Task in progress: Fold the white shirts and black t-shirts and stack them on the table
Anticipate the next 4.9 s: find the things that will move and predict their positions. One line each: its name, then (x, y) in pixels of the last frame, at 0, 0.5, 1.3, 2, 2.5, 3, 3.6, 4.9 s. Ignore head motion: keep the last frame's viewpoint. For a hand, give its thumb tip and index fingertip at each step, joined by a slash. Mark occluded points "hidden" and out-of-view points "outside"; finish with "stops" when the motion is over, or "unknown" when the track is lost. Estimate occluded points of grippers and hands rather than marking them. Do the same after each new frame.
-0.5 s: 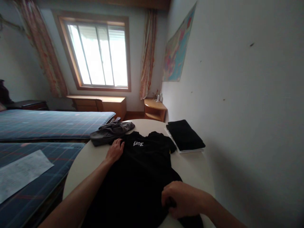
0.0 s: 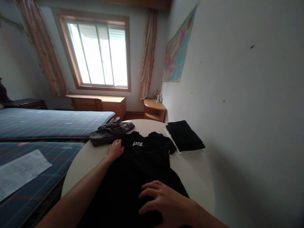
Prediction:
black t-shirt with white lettering: (137, 177) (139, 178) (139, 180) (140, 182) (141, 180) (142, 180) (142, 181) (142, 182)
left hand: (122, 146)/(123, 143) (121, 142)/(119, 139) (129, 149)/(130, 146) (137, 154)/(143, 151) (132, 147)/(132, 148) (134, 152)/(135, 148) (135, 152)/(137, 149) (141, 150)/(142, 151)

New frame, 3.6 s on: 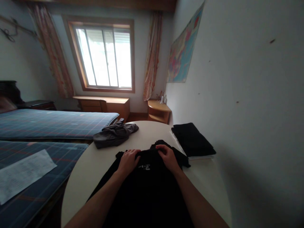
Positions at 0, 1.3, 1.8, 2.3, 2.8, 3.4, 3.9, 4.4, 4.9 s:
black t-shirt with white lettering: (146, 189) (147, 191) (147, 189) (147, 189) (146, 189) (146, 189) (144, 190) (144, 188) (134, 181)
left hand: (139, 156)/(141, 152) (146, 155)/(146, 155) (133, 153)/(130, 146) (133, 152)/(132, 153) (129, 151)/(129, 147) (128, 153)/(132, 148) (132, 147)/(128, 144) (138, 149)/(137, 148) (112, 125)/(111, 124)
right hand: (158, 150)/(156, 147) (149, 156)/(147, 153) (162, 147)/(160, 146) (159, 152)/(158, 151) (160, 152)/(158, 151) (158, 152)/(157, 154) (157, 153)/(156, 154) (157, 154)/(155, 152) (159, 154)/(159, 145)

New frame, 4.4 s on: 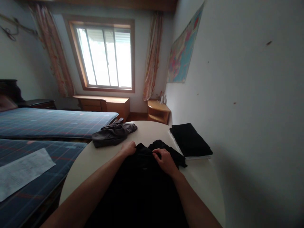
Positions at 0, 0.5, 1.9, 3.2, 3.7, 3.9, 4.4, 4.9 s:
black t-shirt with white lettering: (140, 187) (131, 180) (138, 182) (131, 180) stops
left hand: (135, 149)/(135, 148) (110, 125)/(109, 123) (133, 143)/(134, 139) (154, 165)/(153, 153) (154, 166)/(153, 154) (153, 160)/(150, 150) (163, 193)/(171, 175) outside/(187, 214)
right hand: (154, 153)/(152, 152) (156, 153)/(156, 145) (169, 152)/(170, 152) (174, 144)/(174, 143) (167, 150)/(166, 150) (166, 156)/(169, 156) (175, 156)/(172, 155) (175, 153)/(170, 150)

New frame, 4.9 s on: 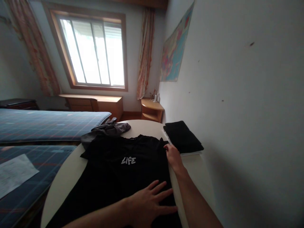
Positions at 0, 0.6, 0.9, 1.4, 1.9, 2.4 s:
left hand: outside/(181, 211) (150, 167)/(149, 155) (145, 162)/(146, 153) (144, 163)/(145, 153) (150, 164)/(148, 147) (146, 157)/(145, 150)
right hand: (168, 150)/(164, 148) (169, 152)/(165, 149) (157, 157)/(152, 151) (161, 149)/(164, 147) (159, 144)/(156, 138) (162, 166)/(159, 160)

